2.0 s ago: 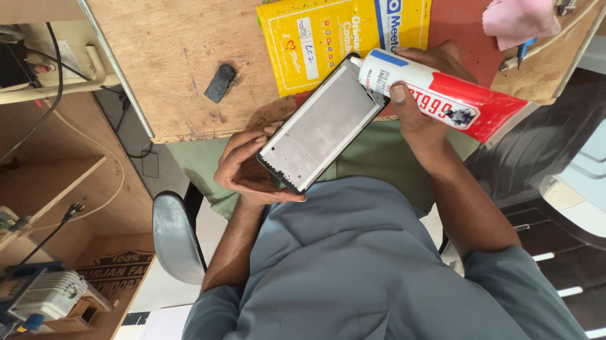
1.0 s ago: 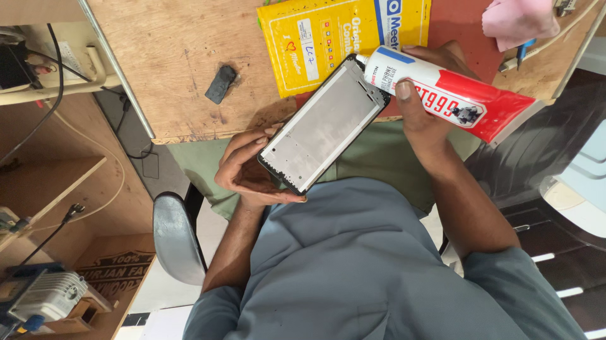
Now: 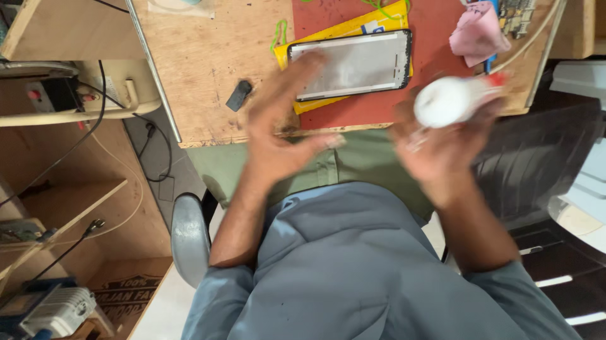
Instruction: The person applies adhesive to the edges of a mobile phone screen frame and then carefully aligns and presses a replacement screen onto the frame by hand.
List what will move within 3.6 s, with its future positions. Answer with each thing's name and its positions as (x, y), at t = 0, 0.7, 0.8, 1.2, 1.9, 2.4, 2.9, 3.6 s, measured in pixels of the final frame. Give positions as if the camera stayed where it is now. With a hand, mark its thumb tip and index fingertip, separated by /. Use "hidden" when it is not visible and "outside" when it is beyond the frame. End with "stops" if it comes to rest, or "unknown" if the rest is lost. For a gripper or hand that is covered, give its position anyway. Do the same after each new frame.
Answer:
red and white glue tube: (454, 99) (266, 142) (285, 129) (312, 121) (318, 122) (316, 122) (320, 117) (313, 119)
small white glue cap: hidden outside outside (365, 74) (359, 87) (354, 89) (349, 103) (343, 106)
left hand: (348, 146)/(324, 64) (282, 157)/(282, 113) (305, 142)/(297, 112) (332, 139)/(318, 100) (342, 143)/(325, 103) (340, 138)/(323, 101) (343, 131)/(319, 93) (333, 136)/(315, 99)
right hand: (512, 99)/(440, 103) (361, 7)/outside outside (352, 86)/(353, 60) (356, 96)/(362, 67) (353, 88)/(357, 69) (339, 99)/(364, 97) (355, 114)/(353, 103)

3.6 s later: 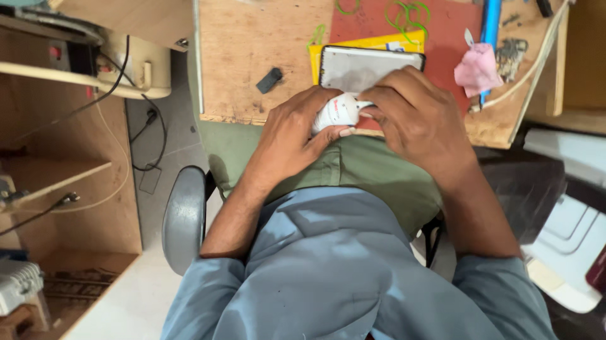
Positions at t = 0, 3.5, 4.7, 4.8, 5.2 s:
phone frame with silver plate: (369, 69) (375, 79) (377, 87) stops
red and white glue tube: (336, 112) (248, 40) stops
small white glue cap: (365, 104) (306, 24) stops
left hand: (350, 132)/(339, 97) (345, 111)/(330, 38) (348, 117)/(337, 52) (348, 117)/(338, 52) (347, 118)/(342, 58)

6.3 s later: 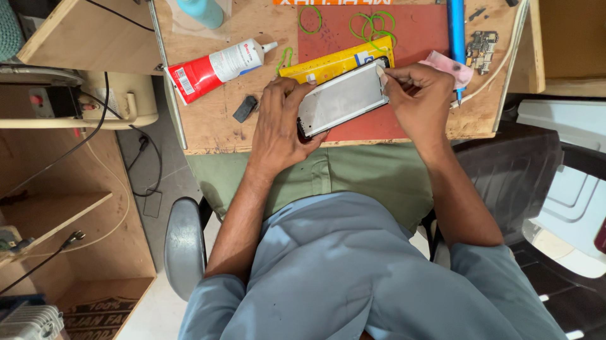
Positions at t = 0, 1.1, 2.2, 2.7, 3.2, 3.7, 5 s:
phone frame with silver plate: (344, 98) (343, 99) (343, 100) (356, 106) (352, 105) (351, 104) (338, 100)
left hand: (324, 130)/(308, 82) (323, 130)/(308, 83) (325, 131)/(307, 80) (370, 73)/(381, 59) (372, 74)/(371, 68) (358, 76)/(361, 69) (139, 163)/(131, 159)

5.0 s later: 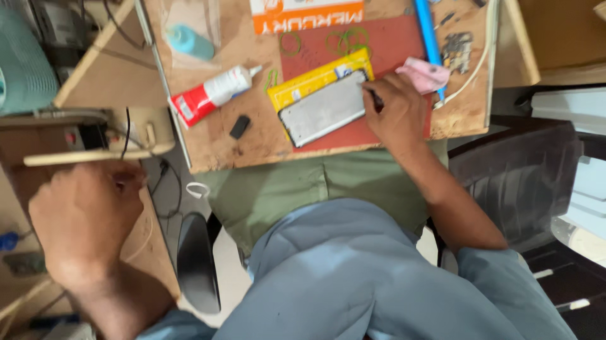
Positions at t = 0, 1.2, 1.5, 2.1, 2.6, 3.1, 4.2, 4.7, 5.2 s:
phone frame with silver plate: (325, 109) (338, 108) (330, 74) (309, 106) (317, 114) (319, 109) stops
small thin pick: (363, 86) (401, 94) (407, 96) (385, 101) (360, 87) (362, 82) stops
left hand: (145, 176)/(138, 173) (328, 103)/(327, 86) (335, 73)/(321, 40) (283, 110)/(262, 90) (288, 115)/(263, 112) (302, 123)/(270, 101) stops
right hand: (366, 91)/(367, 85) (410, 97)/(413, 96) (413, 97)/(415, 96) (391, 104)/(394, 98) (367, 93)/(367, 87) (367, 87)/(368, 83) stops

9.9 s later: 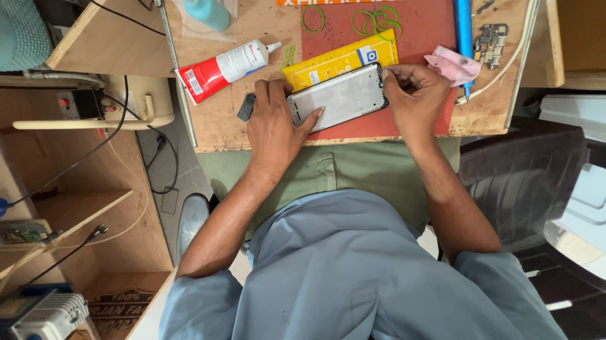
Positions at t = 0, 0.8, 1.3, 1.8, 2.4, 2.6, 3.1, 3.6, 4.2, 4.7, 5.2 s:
phone frame with silver plate: (337, 99) (337, 98) (337, 99) (337, 99) (337, 99) (337, 98) (337, 98) (337, 98) (341, 98) (352, 106) (346, 108)
left hand: (318, 111)/(286, 88) (318, 111)/(287, 87) (319, 111)/(287, 87) (319, 111)/(287, 88) (319, 112)/(287, 87) (319, 111)/(287, 87) (319, 111)/(287, 86) (319, 111)/(287, 86) (317, 114)/(310, 80) (366, 73)/(365, 67) (365, 66)/(363, 62)

